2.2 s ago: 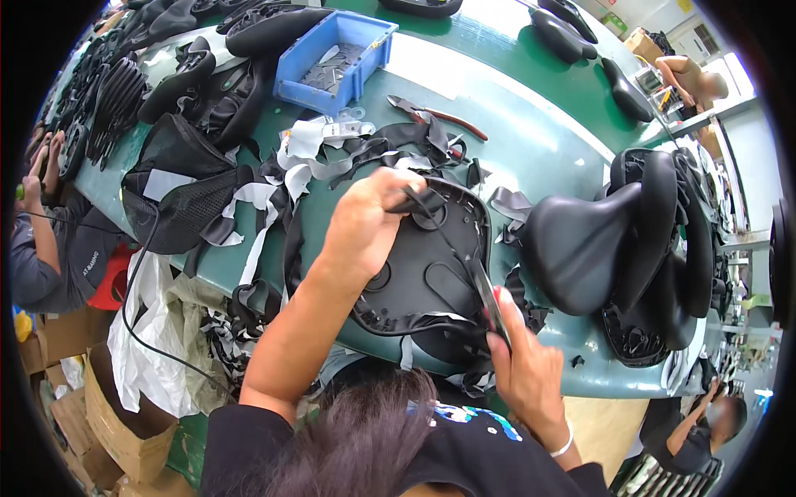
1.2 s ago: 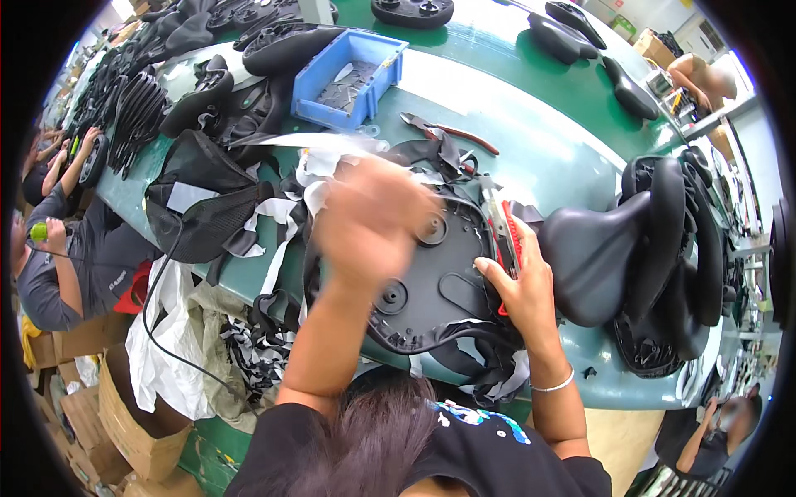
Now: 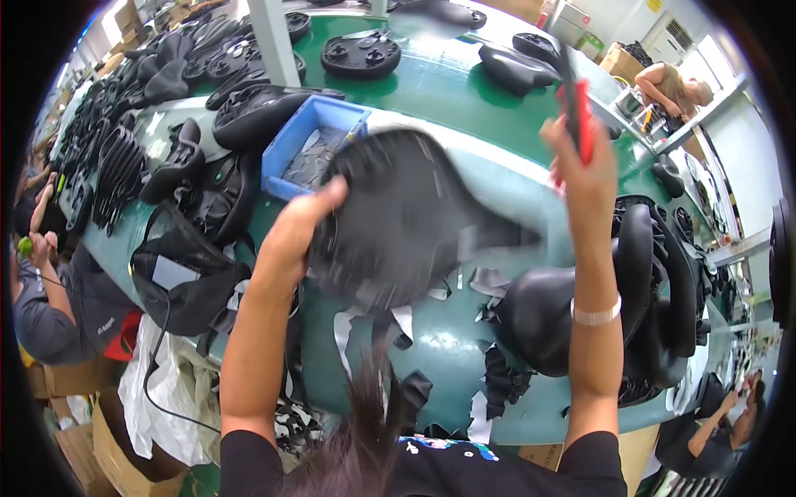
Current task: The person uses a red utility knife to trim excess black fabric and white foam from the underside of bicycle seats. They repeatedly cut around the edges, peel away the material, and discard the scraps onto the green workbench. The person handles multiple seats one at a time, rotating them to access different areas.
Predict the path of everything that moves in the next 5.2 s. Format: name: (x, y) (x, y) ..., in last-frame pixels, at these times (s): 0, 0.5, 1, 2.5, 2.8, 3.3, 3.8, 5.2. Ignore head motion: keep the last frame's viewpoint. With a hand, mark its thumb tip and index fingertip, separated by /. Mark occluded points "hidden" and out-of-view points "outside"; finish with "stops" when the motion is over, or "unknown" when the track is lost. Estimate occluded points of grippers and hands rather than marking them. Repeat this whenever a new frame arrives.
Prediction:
red utility knife: (576, 112) (510, 81) (521, 65) (514, 357) (462, 350) (469, 376) (434, 317) (479, 348)
black bicycle seat: (398, 217) (401, 73) (401, 73) (401, 73) (401, 73) (401, 73) (401, 73) hidden
black bicycle seat: (516, 68) (516, 68) (500, 116) (389, 378) (393, 376) (382, 374) (370, 355) (402, 333)
black and white fabric strip: hidden hidden hidden hidden (434, 339) (438, 358) hidden hidden
left hand: (351, 186)/(371, 201) (462, 233)/(456, 229) (439, 189)/(441, 189) (452, 354)/(411, 342) (438, 354)/(408, 355) (428, 360)/(411, 364) (439, 381)/(428, 379) (418, 253)/(401, 270)
right hand: (540, 145)/(550, 144) (502, 72)/(510, 74) (509, 94)/(509, 79) (507, 385)/(520, 349) (486, 381)/(478, 346) (472, 401)/(477, 363) (479, 339)/(447, 313) (499, 368)/(491, 335)

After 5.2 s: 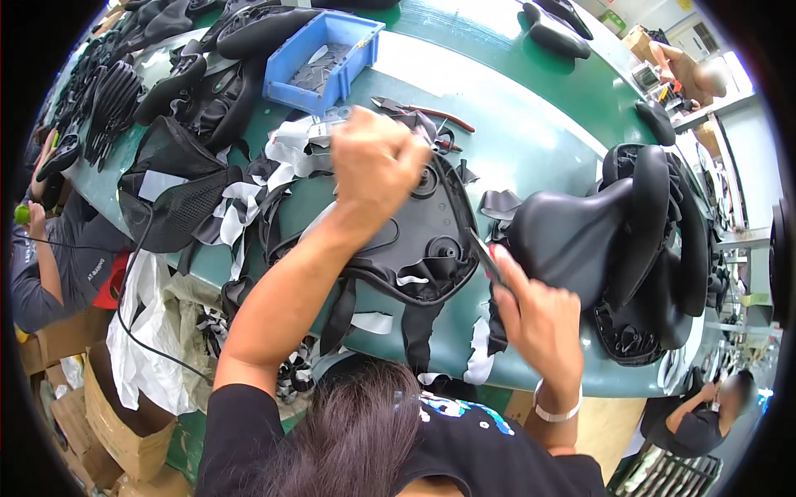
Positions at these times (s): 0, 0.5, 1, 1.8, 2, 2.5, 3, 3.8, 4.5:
red utility knife: (488, 261) (486, 252) (510, 316) (502, 227) (521, 270) (472, 315) (534, 321) (516, 315) (557, 53)
black bicycle seat: (404, 236) (416, 296) (426, 298) (393, 283) (390, 283) (403, 266) (420, 265) outside outside
black and white fabric strip: hidden (344, 191) (482, 203) (275, 301) hidden hidden hidden hidden hidden
left hand: (428, 147)/(408, 165) (306, 132)/(328, 190) (472, 145)/(471, 174) (281, 337)/(267, 319) (379, 364)/(394, 343) (435, 304)/(439, 296) (401, 280)/(389, 266) (381, 203)/(385, 203) (481, 191)/(472, 190)
right hand: (508, 287)/(502, 247) (522, 284)/(499, 247) (518, 345)/(524, 301) (488, 246)/(506, 213) (504, 291)/(521, 257) (485, 337)/(465, 313) (521, 337)/(526, 303) (501, 328)/(511, 292) (538, 38)/(549, 44)

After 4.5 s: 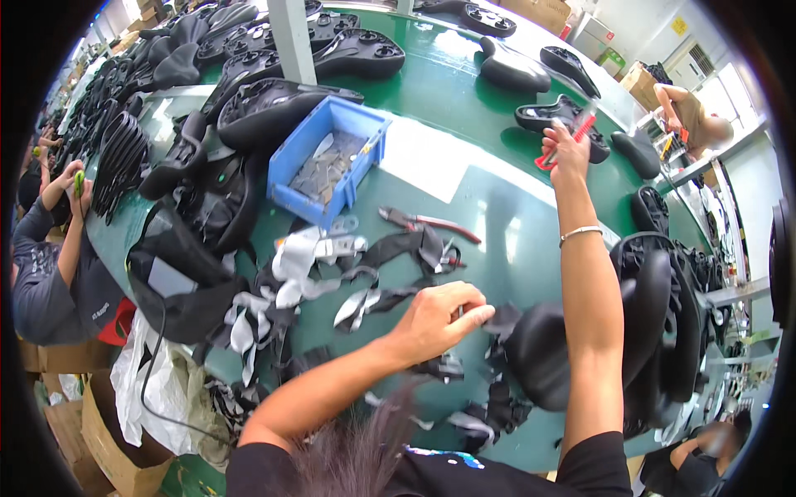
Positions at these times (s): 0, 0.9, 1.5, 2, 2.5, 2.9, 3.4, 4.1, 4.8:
red utility knife: (568, 137) (496, 165) (502, 392) (476, 431) (554, 344) (494, 380) (489, 374) (495, 370) (493, 405)
black bicycle seat: (512, 65) (507, 95) (409, 375) (401, 378) (400, 381) (403, 395) (409, 384) (429, 411) (407, 412)
black and white fabric strip: hidden hidden hidden hidden (491, 359) (448, 338) (454, 337) (326, 376) (404, 340)
left hand: (482, 320)/(474, 316) (445, 268)/(460, 280) (437, 322)/(430, 300) (393, 336)/(380, 319) (363, 373)/(331, 337) (464, 359)/(450, 353) (454, 337)/(446, 323) (201, 347)/(276, 397) (348, 225)/(351, 271)
right hand: (550, 121)/(560, 125) (504, 165)/(501, 149) (505, 410)/(509, 384) (467, 446)/(489, 414) (521, 366)/(547, 330) (501, 400)/(508, 369) (495, 393)/(500, 359) (523, 392)/(506, 364) (510, 428)/(503, 392)

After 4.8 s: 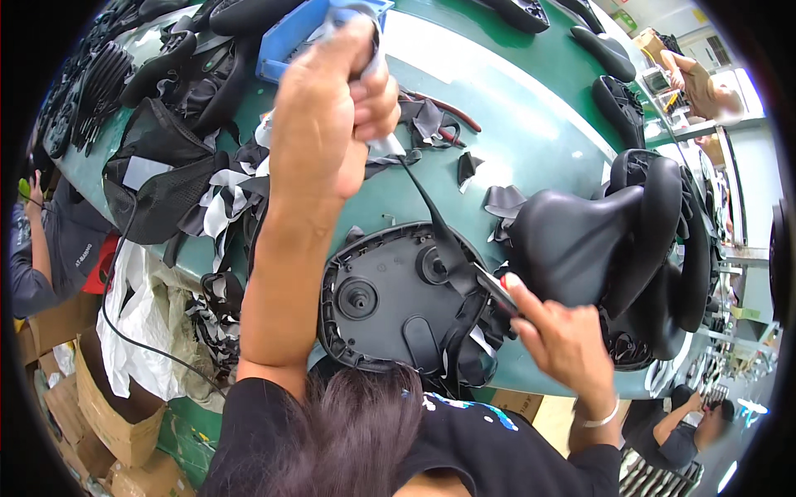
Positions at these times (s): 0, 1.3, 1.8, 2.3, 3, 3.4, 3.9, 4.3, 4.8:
red utility knife: (500, 292) (595, 89) (493, 247) (496, 273) (546, 230) (524, 272) (488, 276) (485, 285) (491, 263)
black bicycle seat: (400, 298) outside outside outside outside hidden hidden hidden hidden
black bicycle seat with green sticker: (618, 109) (613, 98) (382, 244) (388, 253) (382, 276) (394, 284) (400, 276) (393, 265) (391, 234)
black and white fabric strip: hidden hidden hidden hidden (490, 257) (471, 248) (464, 212) (439, 192) (397, 177)
left hand: (348, 23)/(346, 73) (484, 122)/(472, 124) (386, 143)/(401, 142) (425, 158)/(413, 149) (323, 201)/(293, 174) (455, 254)/(446, 248) (435, 213)/(441, 207) (454, 146)/(422, 165) (334, 91)/(401, 131)
right hand: (519, 324)/(511, 275) (585, 79)/(594, 84) (481, 257)/(486, 232) (505, 306)/(494, 268) (510, 254)/(534, 212) (513, 289)/(528, 242) (494, 308)/(504, 268) (483, 314)/(505, 266) (506, 290)/(502, 248)

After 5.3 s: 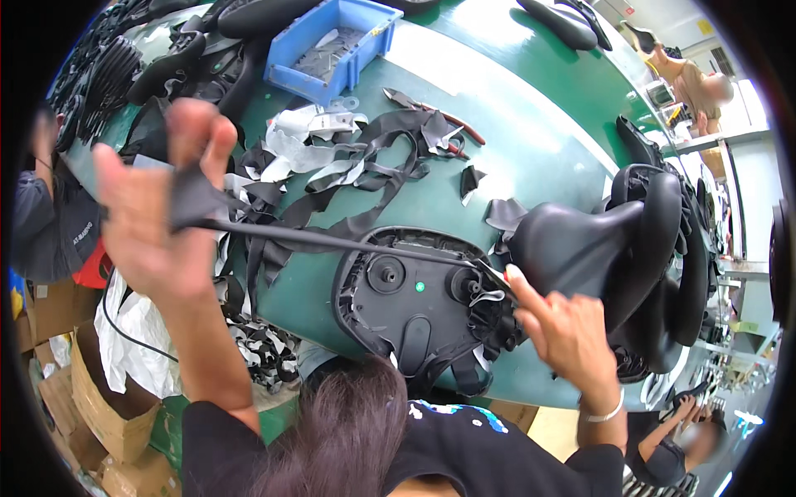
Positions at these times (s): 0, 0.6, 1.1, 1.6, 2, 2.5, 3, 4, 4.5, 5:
red utility knife: (500, 280) (485, 302) (480, 299) (617, 55) (578, 37) (560, 10) (491, 343) (488, 323) (478, 280) (480, 301)
black bicycle seat with green sticker: (419, 304) (395, 307) (382, 296) outside outside outside outside hidden hidden hidden
black bicycle seat with green sticker: (560, 22) (560, 22) (560, 22) (560, 22) (560, 22) (534, 0) (419, 218) (391, 283) (397, 288) (390, 291)
black and white fabric strip: (267, 232) (391, 193) (280, 188) hidden hidden hidden hidden hidden hidden hidden
left hand: (123, 156)/(157, 260) (388, 74)/(379, 121) (385, 246)/(353, 229) (490, 217)/(496, 190) (479, 198)/(473, 199) (481, 152)/(480, 158) (393, 143)/(409, 144) (348, 215)/(331, 198) (447, 279)/(415, 278) (448, 251)/(433, 246)
right hand: (527, 313)/(514, 270) (499, 335)/(500, 285) (449, 339)/(507, 277) (596, 45)/(611, 46) (568, 30)/(575, 30) (542, 11)/(555, 4) (498, 308)/(500, 295) (477, 339)/(504, 296) (500, 317)/(500, 272) (485, 338)/(495, 295)

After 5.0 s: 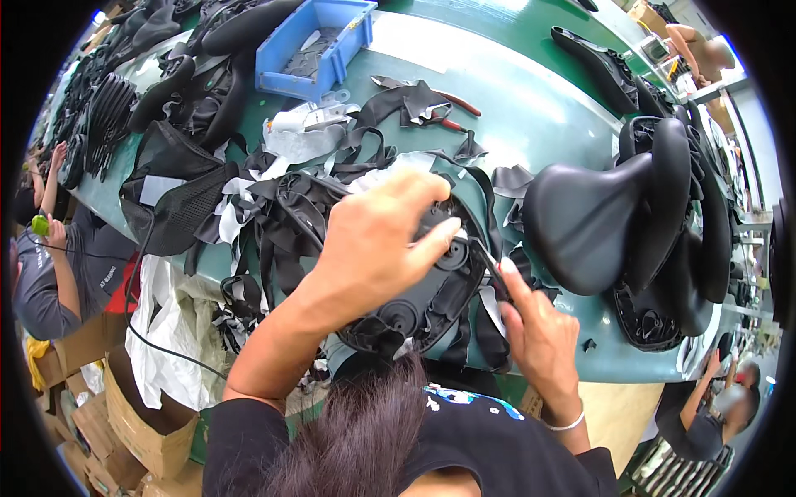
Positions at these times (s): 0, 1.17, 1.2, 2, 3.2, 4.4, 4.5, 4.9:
red utility knife: (493, 273) (496, 321) (499, 322) (533, 230) (519, 285) (595, 37) (586, 48) (569, 60)
black bicycle seat with green sticker: (398, 271) (401, 273) (401, 274) (416, 266) (425, 295) outside outside outside
black bicycle seat: (595, 68) (595, 68) (595, 68) (595, 68) (595, 68) (595, 68) (595, 68) outside
black and white fabric strip: hidden hidden hidden (496, 244) (316, 212) hidden hidden hidden
left hand: (447, 220)/(432, 219) (405, 202)/(392, 196) (403, 203)/(390, 197) (444, 225)/(436, 186) (291, 138)/(282, 156) (440, 153)/(420, 125) (438, 221)/(433, 198) (413, 115)/(415, 135)
right hand: (503, 312)/(507, 264) (502, 352)/(505, 304) (505, 345)/(512, 297) (505, 254)/(512, 218) (542, 314)/(528, 269) (577, 36)/(585, 32) (565, 43)/(572, 40) (555, 52)/(553, 55)

